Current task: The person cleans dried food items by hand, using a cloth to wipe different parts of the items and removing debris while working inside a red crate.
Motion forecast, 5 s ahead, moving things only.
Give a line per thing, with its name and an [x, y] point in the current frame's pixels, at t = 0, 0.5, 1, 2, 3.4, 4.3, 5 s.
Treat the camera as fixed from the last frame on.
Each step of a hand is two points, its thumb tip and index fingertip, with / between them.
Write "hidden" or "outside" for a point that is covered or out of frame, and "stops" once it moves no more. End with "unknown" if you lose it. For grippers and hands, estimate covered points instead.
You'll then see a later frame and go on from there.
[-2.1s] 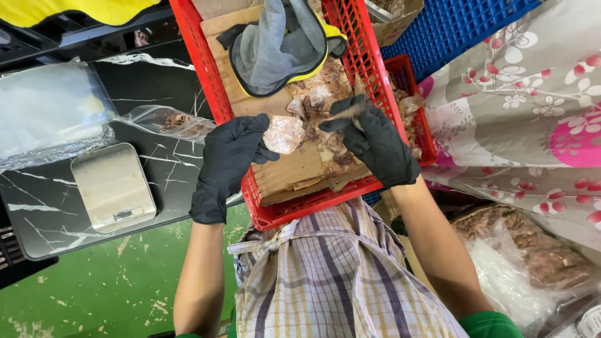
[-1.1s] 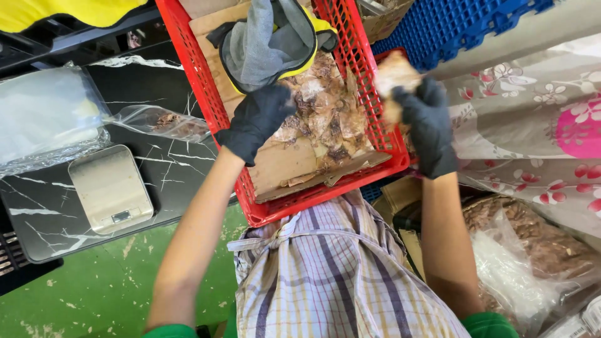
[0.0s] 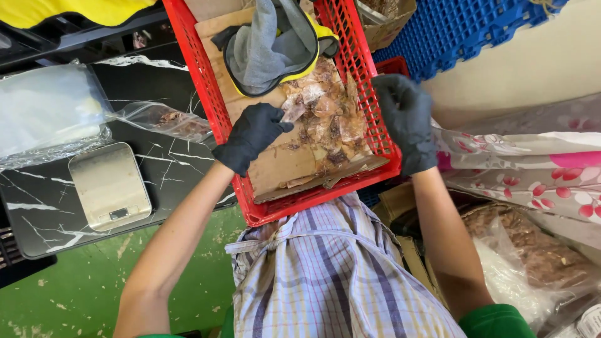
large pinkish dried squid: [294, 110] [301, 104] [296, 102] [263, 84] [341, 112] [339, 128] [325, 122]
left hand: [290, 127]/[284, 118] [297, 119]/[295, 117] [286, 115]/[287, 116] [261, 101]/[253, 107] [310, 163]/[315, 146] [331, 122]/[329, 107] [319, 125]/[316, 112]
right hand: [376, 89]/[370, 80] [301, 120]/[316, 108] [298, 116]/[303, 103] [288, 132]/[284, 137] [363, 117]/[356, 77] [336, 144]/[339, 129] [335, 129]/[336, 119]

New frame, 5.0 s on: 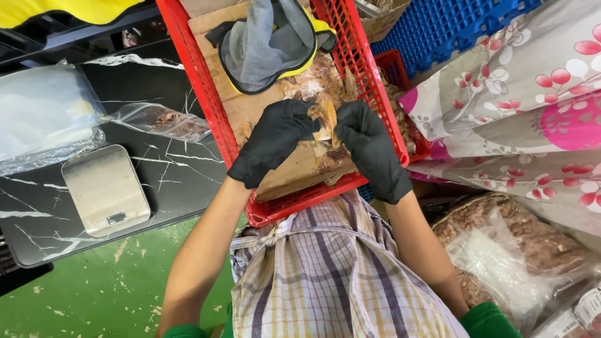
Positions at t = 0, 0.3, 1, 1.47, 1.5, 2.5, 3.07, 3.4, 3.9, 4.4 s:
large pinkish dried squid: [325, 120] [325, 109] [332, 113] [353, 110] [355, 106] [335, 129] [328, 113] [333, 121] [330, 120] [301, 143]
left hand: [319, 123]/[315, 109] [318, 119]/[314, 110] [316, 117]/[319, 108] [344, 107]/[341, 98] [345, 105]/[342, 96] [323, 113]/[326, 113] [294, 99]/[305, 93] [312, 115]/[306, 100] [308, 118]/[302, 106] [309, 135]/[305, 125]
right hand: [335, 126]/[337, 116] [321, 129]/[331, 120] [328, 116]/[330, 113] [349, 114]/[359, 110] [353, 112]/[362, 107] [345, 126]/[345, 95] [342, 135]/[331, 114] [339, 135]/[353, 103] [364, 135]/[363, 121] [314, 128]/[312, 112]

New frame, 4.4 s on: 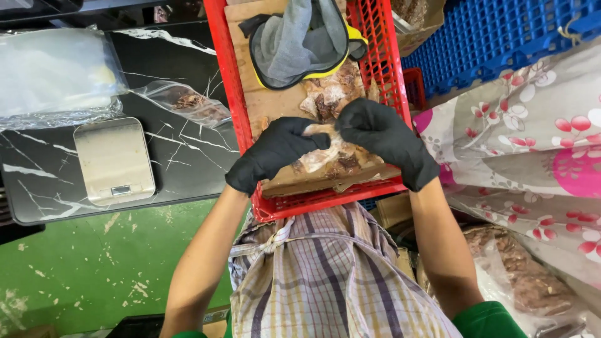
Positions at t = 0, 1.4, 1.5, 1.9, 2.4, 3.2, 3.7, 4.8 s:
yellow and grey cloth: [300, 42] [301, 43] [299, 48] [294, 47] [312, 68] [303, 72] [293, 66] [329, 46]
large pinkish dried squid: [322, 148] [276, 78] [271, 74] [271, 81] [301, 107] [304, 103] [309, 87] [293, 106]
left hand: [331, 141]/[327, 131] [271, 77]/[269, 86] [273, 78]/[270, 84] [274, 83]/[273, 89] [294, 103]/[288, 101] [284, 100]/[289, 90] [278, 102]/[258, 76] [285, 100]/[276, 89]
right hand: [339, 136]/[340, 119] [292, 96]/[289, 91] [297, 79]/[296, 77] [286, 78]/[289, 79] [370, 55]/[361, 63] [318, 116]/[321, 120] [330, 93]/[342, 104] [371, 21]/[372, 32]

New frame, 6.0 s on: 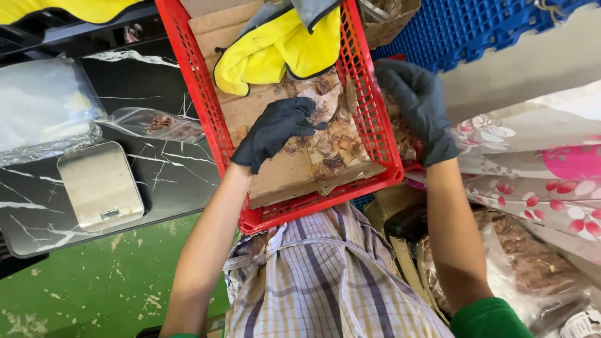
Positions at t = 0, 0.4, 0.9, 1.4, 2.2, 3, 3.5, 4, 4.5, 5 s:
small tan dried squid: [324, 106] [333, 106] [344, 112] [388, 88] hidden hidden hidden hidden hidden hidden
whitish dried squid with dark tentacles: hidden [307, 96] [307, 96] [310, 95] [326, 103] [308, 125] [323, 122] [417, 95] hidden hidden
orange-tan dried squid: hidden hidden hidden hidden hidden hidden hidden [317, 118] [327, 125] [339, 127]
left hand: [301, 107]/[309, 102] [284, 99]/[296, 97] [317, 117]/[331, 109] [309, 142]/[304, 101] [294, 98]/[307, 93] [302, 109]/[303, 96] [294, 135]/[300, 105] [304, 121]/[310, 118] [310, 124]/[313, 119] [284, 120]/[288, 85]
right hand: [382, 75]/[375, 64] [346, 102]/[347, 93] [360, 105]/[364, 97] [407, 84]/[411, 80] [334, 112]/[336, 96] [320, 122]/[314, 93] [343, 120]/[342, 91] [426, 97]/[437, 83] [391, 114]/[385, 110] [349, 134]/[353, 98]

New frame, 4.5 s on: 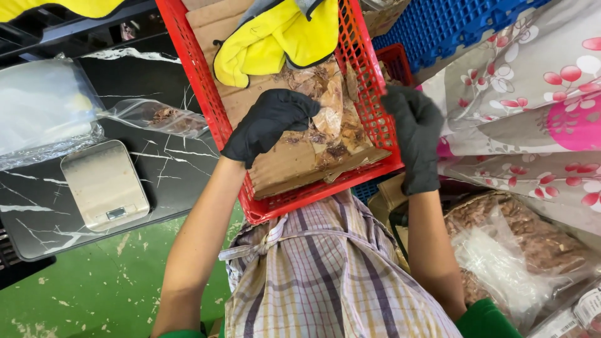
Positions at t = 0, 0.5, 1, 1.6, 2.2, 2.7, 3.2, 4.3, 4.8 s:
orange-tan dried squid: [329, 111] [342, 109] [411, 84] hidden hidden hidden hidden hidden hidden
small mottled dried squid: hidden hidden hidden [322, 96] [322, 106] [316, 112] [295, 93] hidden [303, 107]
left hand: [312, 110]/[315, 105] [285, 109]/[288, 72] [307, 123]/[293, 99] [312, 96]/[310, 87] [305, 99]/[302, 78] [307, 126]/[299, 100] [306, 98]/[296, 88] [289, 123]/[286, 97] [285, 129]/[275, 96]
right hand: [393, 95]/[386, 91] [353, 116]/[354, 79] [420, 92]/[441, 73] [318, 108]/[324, 98] [329, 106]/[327, 94] [324, 111]/[323, 101] [303, 107]/[312, 86] [308, 101]/[302, 107] [308, 111]/[308, 87]

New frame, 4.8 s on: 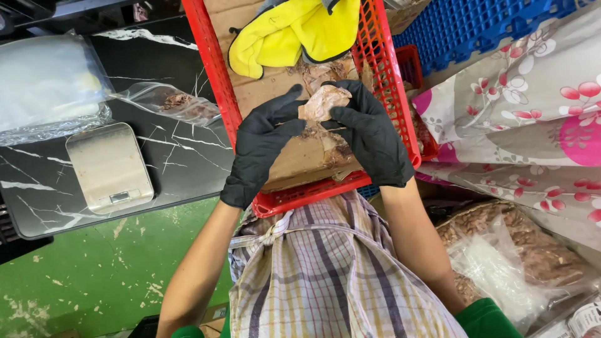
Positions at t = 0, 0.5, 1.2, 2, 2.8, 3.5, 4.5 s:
small mottled dried squid: [324, 102] [449, 80] hidden hidden hidden hidden hidden
curled beige dried squid: hidden hidden [334, 118] [321, 151] [341, 133] [354, 152] [352, 146]
left hand: [303, 123]/[295, 89] [295, 95]/[293, 96] [324, 116]/[326, 108] [304, 156]/[309, 126] [320, 156]/[325, 117] [357, 156]/[354, 135] [343, 146]/[346, 129]
right hand: [329, 107]/[331, 82] [454, 84]/[462, 74] [336, 109]/[332, 108] [316, 142]/[312, 151] [350, 127]/[340, 129] [354, 140]/[346, 133] [332, 149]/[331, 145]

